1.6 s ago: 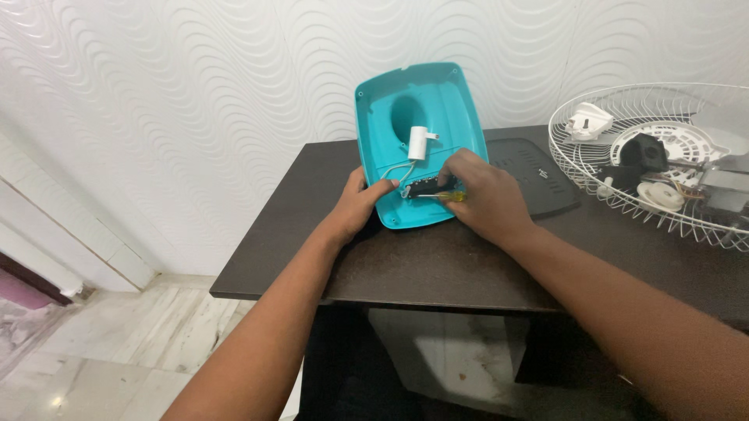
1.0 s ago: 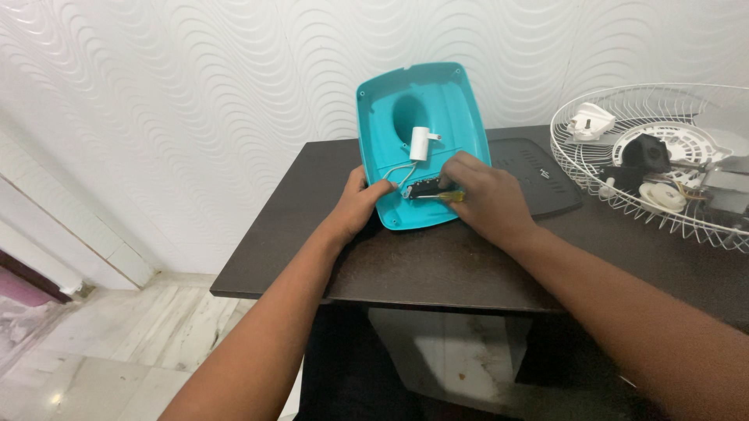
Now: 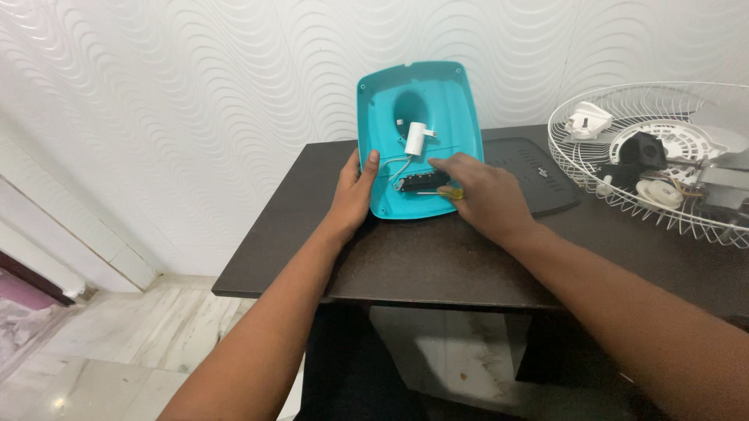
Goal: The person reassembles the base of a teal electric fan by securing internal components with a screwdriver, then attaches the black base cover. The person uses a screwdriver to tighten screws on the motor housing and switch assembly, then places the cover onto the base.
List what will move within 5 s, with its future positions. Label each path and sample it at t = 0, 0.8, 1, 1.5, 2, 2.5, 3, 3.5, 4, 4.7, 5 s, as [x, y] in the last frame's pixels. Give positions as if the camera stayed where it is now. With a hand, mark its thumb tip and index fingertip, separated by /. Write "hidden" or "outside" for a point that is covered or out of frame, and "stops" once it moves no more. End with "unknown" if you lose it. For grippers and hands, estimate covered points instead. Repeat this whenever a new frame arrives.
yellow-handled screwdriver: [446, 193] [447, 199] [449, 200] [445, 202] [451, 191] [465, 181] [466, 177] [461, 181] [460, 178] [447, 188] [446, 189]
left hand: [375, 152]/[381, 148] [375, 151]/[383, 147] [376, 151]/[384, 146] [376, 153]/[383, 143] [377, 152]/[381, 143] [379, 153]/[357, 132] [412, 190]/[351, 115] [413, 192]/[352, 113] [414, 194]/[353, 114] [417, 197]/[355, 113] [415, 191]/[358, 110]
right hand: [440, 194]/[433, 162] [441, 193]/[432, 172] [440, 196]/[432, 175] [443, 201]/[426, 176] [446, 198]/[443, 159] [451, 189]/[462, 179] [452, 185]/[463, 175] [452, 186]/[450, 170] [451, 186]/[451, 168] [442, 191]/[436, 172] [448, 188]/[432, 171]

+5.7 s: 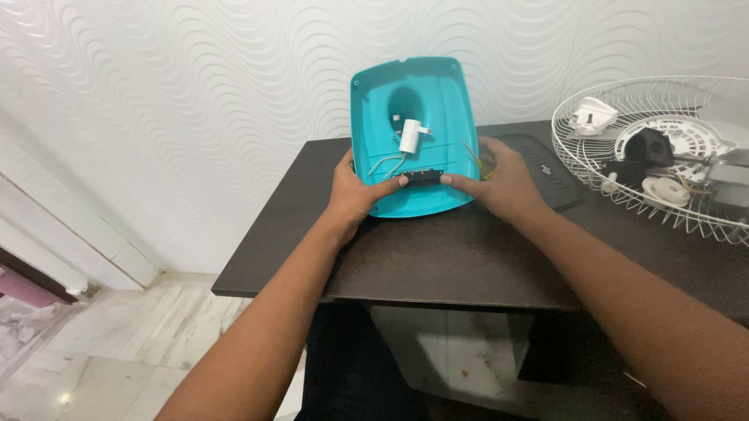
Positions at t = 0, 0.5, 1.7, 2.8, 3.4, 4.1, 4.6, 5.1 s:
left hand: [405, 181]/[385, 150] [408, 184]/[387, 150] [409, 190]/[370, 124] [413, 193]/[397, 174] [409, 192]/[398, 174] [394, 187]/[391, 179] [393, 187]/[388, 178] [410, 191]/[404, 170]
right hand: [445, 182]/[470, 145] [445, 189]/[455, 150] [446, 186]/[474, 103] [448, 187]/[451, 165] [449, 184]/[453, 167] [452, 184]/[454, 167] [450, 183]/[456, 166] [451, 183]/[463, 169]

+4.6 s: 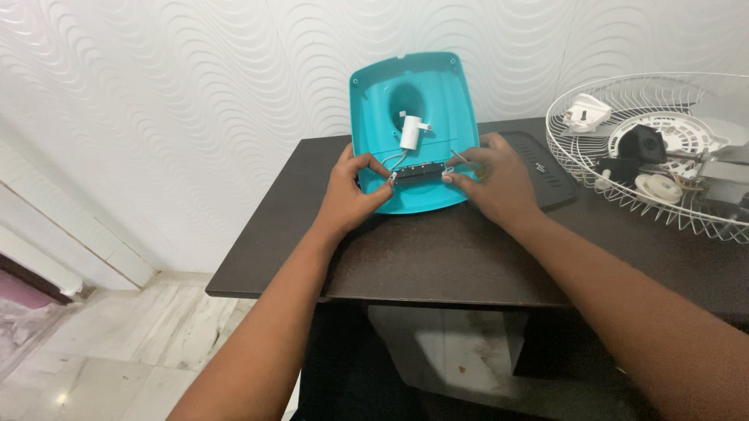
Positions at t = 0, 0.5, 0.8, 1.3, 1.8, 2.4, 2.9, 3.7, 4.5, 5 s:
teal fan base: [414, 132] [416, 133] [417, 133] [415, 132] [406, 128] [405, 126] [404, 126] [402, 128] stops
yellow-handled screwdriver: [470, 165] [473, 163] [475, 161] [481, 158] [541, 142] [520, 150] [441, 153] [459, 150] [427, 163] [423, 165]
black switch assembly: [419, 173] [421, 172] [422, 172] [418, 170] [413, 165] [412, 163] [406, 167] [408, 165] [403, 166] hidden
small metal screw: hidden hidden hidden hidden [508, 183] [502, 176] [410, 168] [428, 156] [395, 171] [392, 172]
left hand: [389, 186]/[384, 177] [406, 190]/[399, 169] [406, 190]/[398, 173] [403, 187]/[396, 170] [399, 181]/[391, 165] [397, 182]/[388, 164] [397, 182]/[382, 162] [394, 182]/[379, 164] [401, 177]/[381, 164] [396, 181]/[379, 164]
right hand: [446, 182]/[452, 164] [447, 181]/[459, 167] [448, 180]/[459, 167] [450, 178]/[460, 153] [523, 162]/[521, 159] [504, 177]/[509, 174] [416, 172]/[418, 165] [433, 163]/[432, 154] [402, 176]/[401, 170] [397, 175]/[398, 171]

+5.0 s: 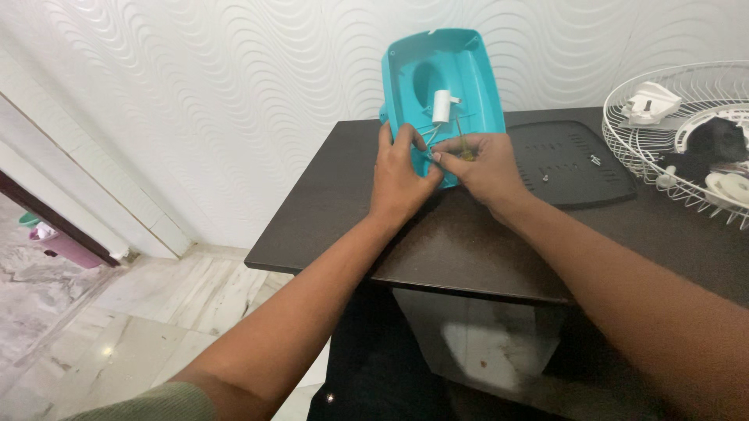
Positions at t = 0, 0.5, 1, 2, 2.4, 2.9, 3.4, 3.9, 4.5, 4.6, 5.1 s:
yellow-handled screwdriver: [465, 147] [461, 151] [450, 155] [454, 143] [454, 142] [454, 141] [450, 140] [450, 142] [455, 154] [456, 154] [466, 148]

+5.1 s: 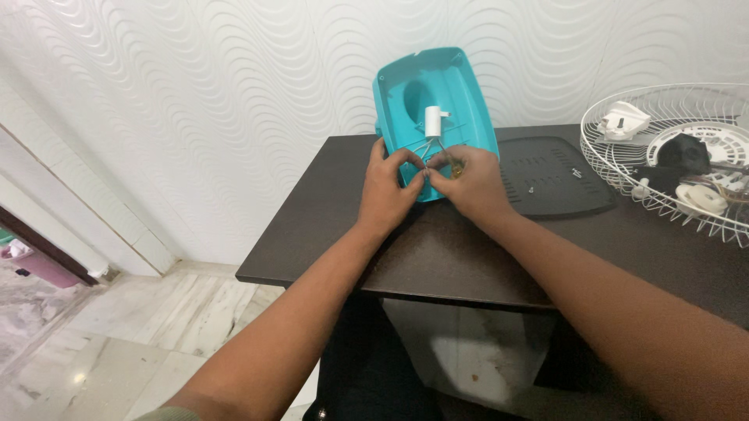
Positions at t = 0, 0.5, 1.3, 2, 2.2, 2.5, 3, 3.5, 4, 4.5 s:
yellow-handled screwdriver: [452, 164] [460, 160] [452, 164] [438, 164] [436, 165] [434, 166] [433, 167] [459, 139] [461, 168] [453, 168]
right hand: [429, 173]/[433, 166] [432, 171]/[434, 168] [430, 172]/[433, 165] [426, 171]/[430, 162] [426, 173]/[426, 165] [426, 174]/[430, 169] [426, 176]/[430, 169] [449, 154]/[457, 142] [460, 175]/[459, 164] [452, 177]/[445, 163]

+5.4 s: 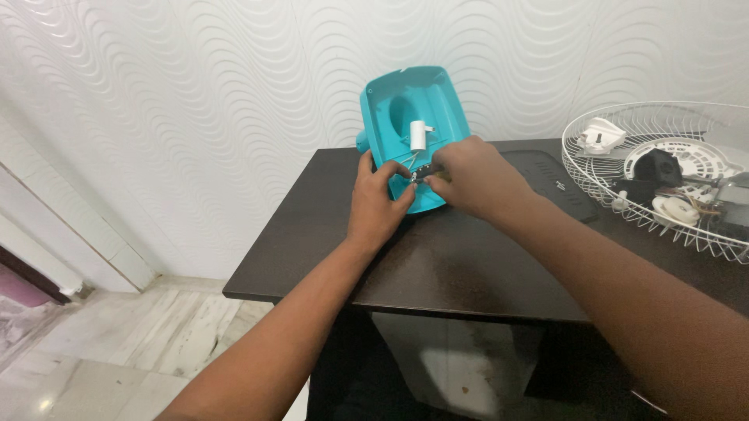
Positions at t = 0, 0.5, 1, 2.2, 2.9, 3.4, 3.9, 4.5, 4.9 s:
left hand: [413, 188]/[407, 175] [413, 187]/[406, 173] [414, 187]/[407, 174] [414, 188]/[405, 175] [414, 187]/[405, 173] [402, 191]/[404, 173] [401, 193]/[402, 170] stops
right hand: [434, 182]/[438, 176] [434, 178]/[448, 173] [437, 176]/[448, 166] [427, 177]/[442, 168] [431, 185]/[435, 173] [433, 186]/[432, 174] [429, 185]/[430, 175] [419, 182]/[431, 182] [420, 181]/[435, 182]

